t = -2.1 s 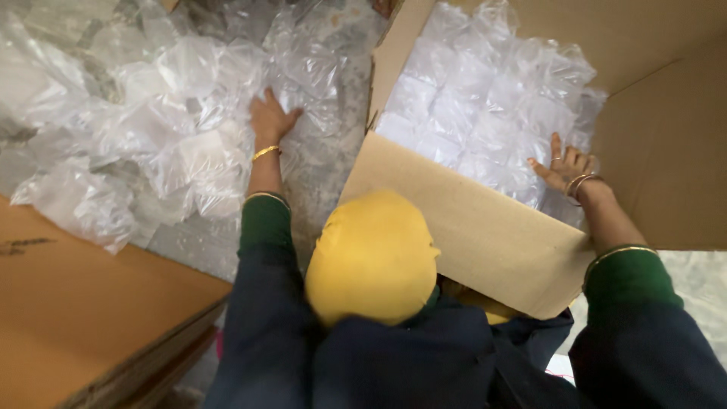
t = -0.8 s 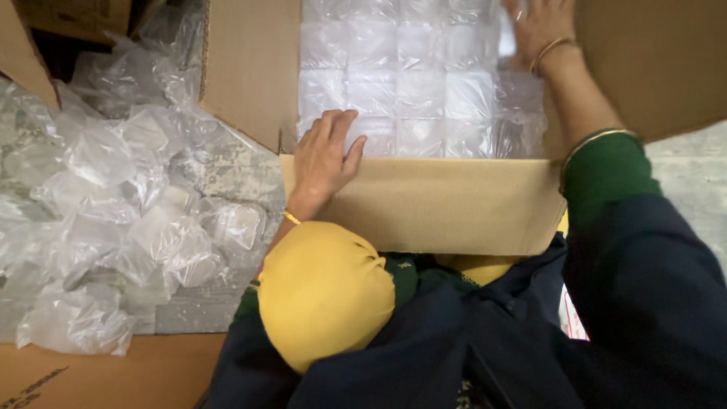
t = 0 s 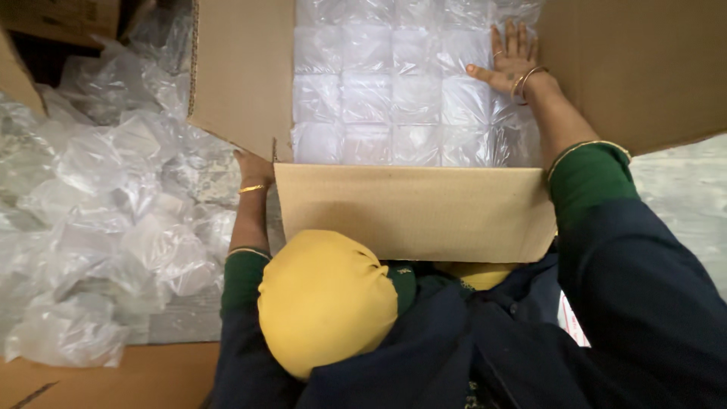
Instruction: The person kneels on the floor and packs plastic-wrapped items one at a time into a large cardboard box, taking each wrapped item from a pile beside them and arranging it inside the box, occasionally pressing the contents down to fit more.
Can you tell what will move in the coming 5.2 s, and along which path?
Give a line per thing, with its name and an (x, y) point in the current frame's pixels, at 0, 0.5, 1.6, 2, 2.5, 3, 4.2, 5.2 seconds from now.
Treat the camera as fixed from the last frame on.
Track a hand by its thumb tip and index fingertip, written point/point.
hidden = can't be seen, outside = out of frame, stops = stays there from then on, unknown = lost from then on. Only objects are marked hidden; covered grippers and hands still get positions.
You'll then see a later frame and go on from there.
plastic-wrapped clear container: hidden hidden outside outside outside (517, 6) stops
plastic-wrapped clear container: (218, 231) (218, 231) (218, 231) (218, 231) (218, 231) (218, 231) (286, 91) (370, 103)
left hand: (285, 147)/(271, 118) (289, 147)/(250, 120) (372, 141)/(354, 107) (369, 142)/(351, 109) (366, 142)/(348, 113) (313, 162)/(305, 152) (309, 170)/(271, 151) (199, 125)/(145, 121)
right hand: (463, 70)/(494, 21) (464, 70)/(496, 21) (513, 5)/outside (494, 23)/outside (493, 28)/outside (486, 23)/outside (330, 175)/(301, 80) (349, 129)/(349, 90)

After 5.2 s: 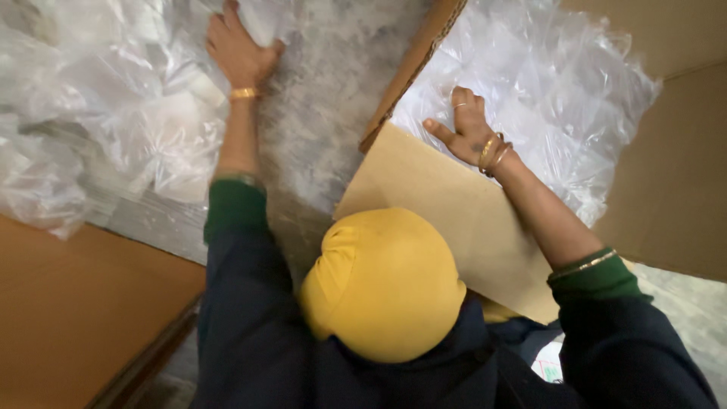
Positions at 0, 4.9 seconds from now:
right hand: (428, 122)/(446, 86) (447, 62)/(460, 36)

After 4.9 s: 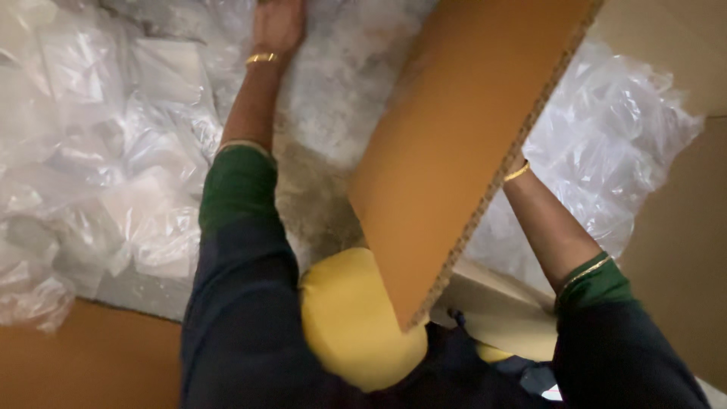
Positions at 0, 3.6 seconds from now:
right hand: (449, 105)/(466, 68) (475, 90)/(478, 67)

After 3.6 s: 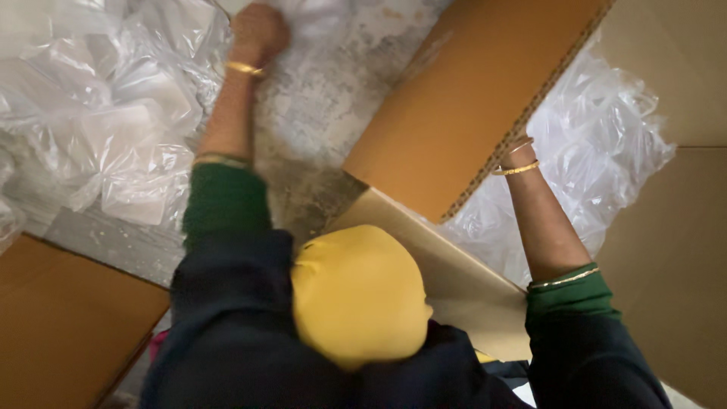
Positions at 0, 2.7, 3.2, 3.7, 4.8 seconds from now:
plastic-wrapped clear container: hidden hidden (301, 14) (323, 25) (551, 98)
right hand: (477, 90)/(483, 70) (516, 228)/(522, 212) (501, 223)/(498, 213) (482, 195)/(488, 193) (515, 105)/(543, 88)

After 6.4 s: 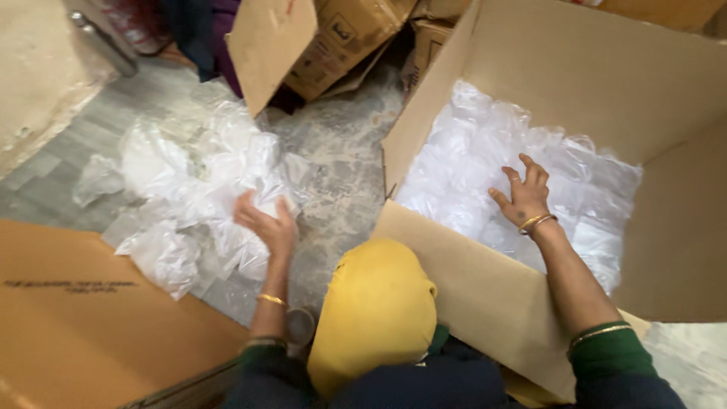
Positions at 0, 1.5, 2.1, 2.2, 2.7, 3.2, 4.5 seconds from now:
plastic-wrapped clear container: (244, 241) (523, 240) (509, 236) (509, 238) (504, 230) hidden hidden
plastic-wrapped clear container: hidden (240, 238) (240, 238) (240, 238) (295, 184) (548, 169) (509, 235)
left hand: (283, 195)/(248, 187) (338, 194)/(327, 176) (296, 240)/(257, 220) (293, 240)/(249, 226) (305, 193)/(258, 161) (465, 220)/(462, 170) (442, 219)/(440, 212)
right hand: (490, 193)/(504, 169) (535, 229)/(544, 216) (505, 237)/(522, 228) (506, 236)/(523, 227) (480, 230)/(499, 192) (529, 201)/(593, 177) (492, 213)/(504, 184)

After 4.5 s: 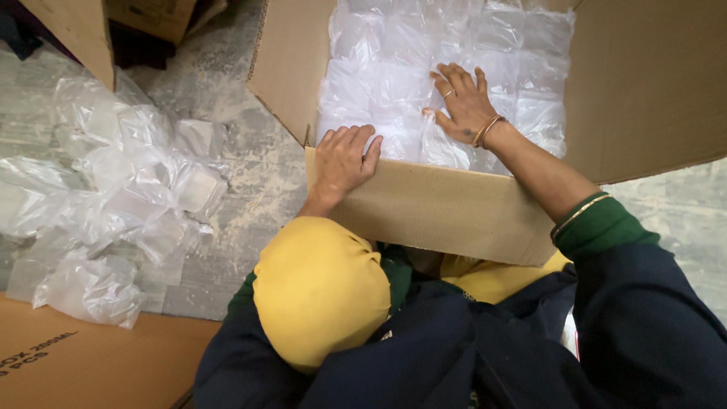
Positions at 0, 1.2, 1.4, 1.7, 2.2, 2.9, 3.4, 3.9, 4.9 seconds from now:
plastic-wrapped clear container: (451, 131) (450, 130) (452, 128) (456, 122) (459, 118) (446, 134) (446, 134) (446, 134) hidden
plastic-wrapped clear container: (199, 190) (199, 190) (199, 190) (199, 190) (200, 175) (144, 113) (507, 20) (464, 50) (436, 71)
left hand: (377, 138)/(372, 132) (373, 144)/(371, 138) (327, 168)/(311, 175) (196, 157)/(138, 158) (233, 182)/(177, 163) (255, 146)/(125, 135) (410, 133)/(386, 82) (409, 134)/(399, 99) (406, 122)/(402, 100)
right hand: (429, 111)/(433, 74) (434, 109)/(435, 75) (438, 109)/(438, 74) (446, 105)/(444, 71) (450, 102)/(449, 71) (429, 105)/(445, 38) (508, 13)/outside (446, 51)/(475, 19) (403, 97)/(403, 53)

